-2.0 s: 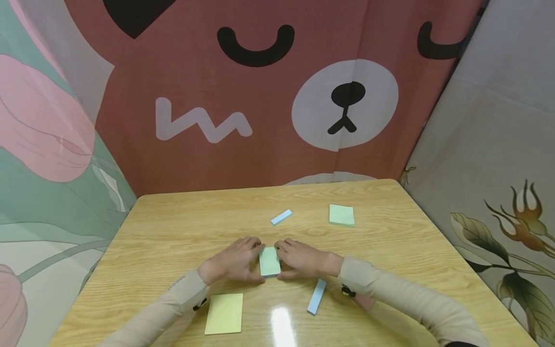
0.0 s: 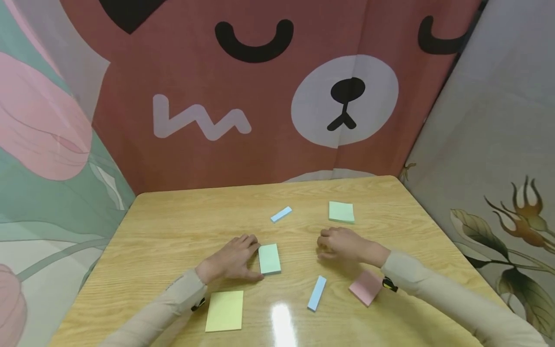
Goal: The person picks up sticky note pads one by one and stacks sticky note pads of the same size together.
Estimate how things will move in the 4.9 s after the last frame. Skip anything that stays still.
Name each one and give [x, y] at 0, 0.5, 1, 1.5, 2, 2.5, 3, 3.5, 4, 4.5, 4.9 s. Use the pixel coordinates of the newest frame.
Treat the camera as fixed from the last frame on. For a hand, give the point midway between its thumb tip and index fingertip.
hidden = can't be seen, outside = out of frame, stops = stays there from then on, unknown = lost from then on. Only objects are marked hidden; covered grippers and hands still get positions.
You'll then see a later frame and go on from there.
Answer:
pink sticky note pad: [366, 288] [366, 288] [366, 288] [366, 288] [365, 292] [365, 292] [365, 292] [358, 287] [356, 282] [352, 278] [348, 274]
right hand: [323, 253] [337, 263] [347, 278] [354, 281] [356, 283] [355, 285] [359, 286] [358, 281] [354, 277] [351, 274] [346, 270]

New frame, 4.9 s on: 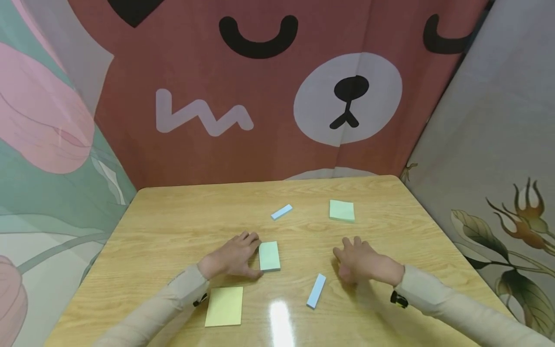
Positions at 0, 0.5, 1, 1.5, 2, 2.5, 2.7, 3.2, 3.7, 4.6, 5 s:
pink sticky note pad: [349, 273] [344, 268] [337, 262] [329, 257] [321, 253] [313, 251] [311, 250] [308, 250] [303, 251] [283, 255] [275, 256]
right hand: [347, 269] [340, 267] [333, 263] [326, 257] [319, 253] [309, 253] [305, 256] [304, 258] [299, 260] [279, 259] [272, 259]

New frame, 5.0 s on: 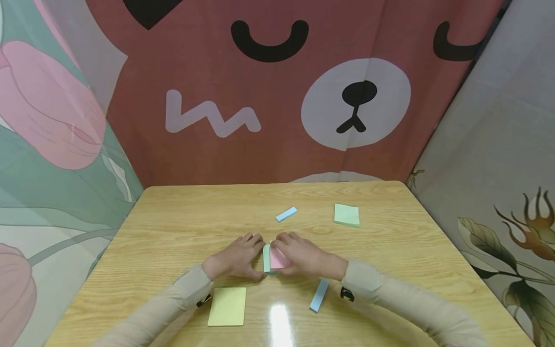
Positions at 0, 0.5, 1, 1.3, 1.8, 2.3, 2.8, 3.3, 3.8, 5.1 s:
left hand: [268, 261] [268, 260] [267, 260] [267, 261] [267, 261] [266, 262] [267, 261] [267, 261] [266, 261] [259, 244]
right hand: [276, 260] [272, 262] [271, 263] [271, 263] [269, 263] [268, 262] [268, 263] [267, 263] [269, 260] [295, 247]

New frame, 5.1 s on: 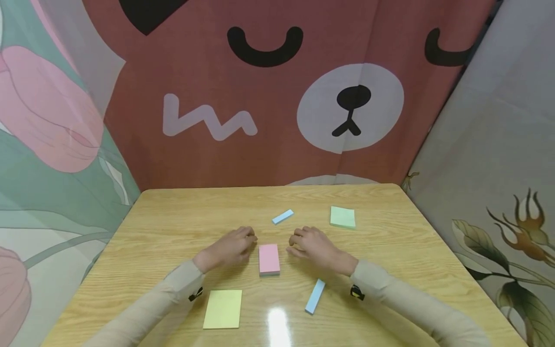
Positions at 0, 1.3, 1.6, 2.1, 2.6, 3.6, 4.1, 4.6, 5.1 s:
left hand: [255, 246] [287, 260] [297, 275] [314, 294] [321, 303] [317, 307] [316, 307] [318, 306] [324, 305]
right hand: [290, 249] [287, 224] stops

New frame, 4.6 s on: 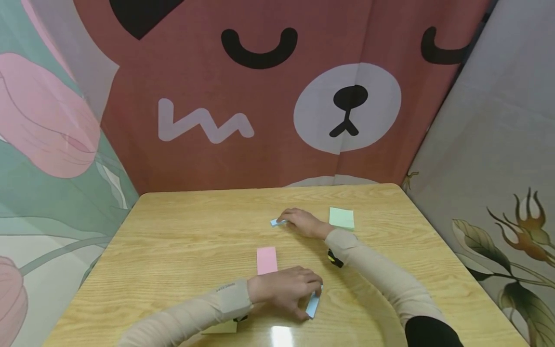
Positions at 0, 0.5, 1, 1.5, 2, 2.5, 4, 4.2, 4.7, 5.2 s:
narrow blue sticky note pad: [314, 301] [315, 301] [315, 300] [314, 300] [311, 293] [304, 277] [294, 264] stops
left hand: [316, 309] [323, 308] [319, 313] [319, 312] [316, 305] [309, 289] [300, 267] [298, 267] stops

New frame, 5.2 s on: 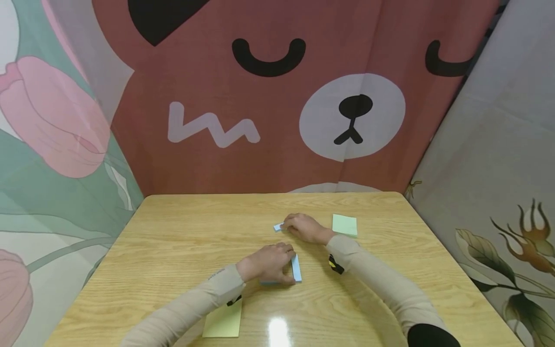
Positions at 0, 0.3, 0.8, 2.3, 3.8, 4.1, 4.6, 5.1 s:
narrow blue sticky note pad: [283, 226] [283, 225] [283, 226] [286, 225] [292, 226] [293, 229] [295, 229] [299, 231]

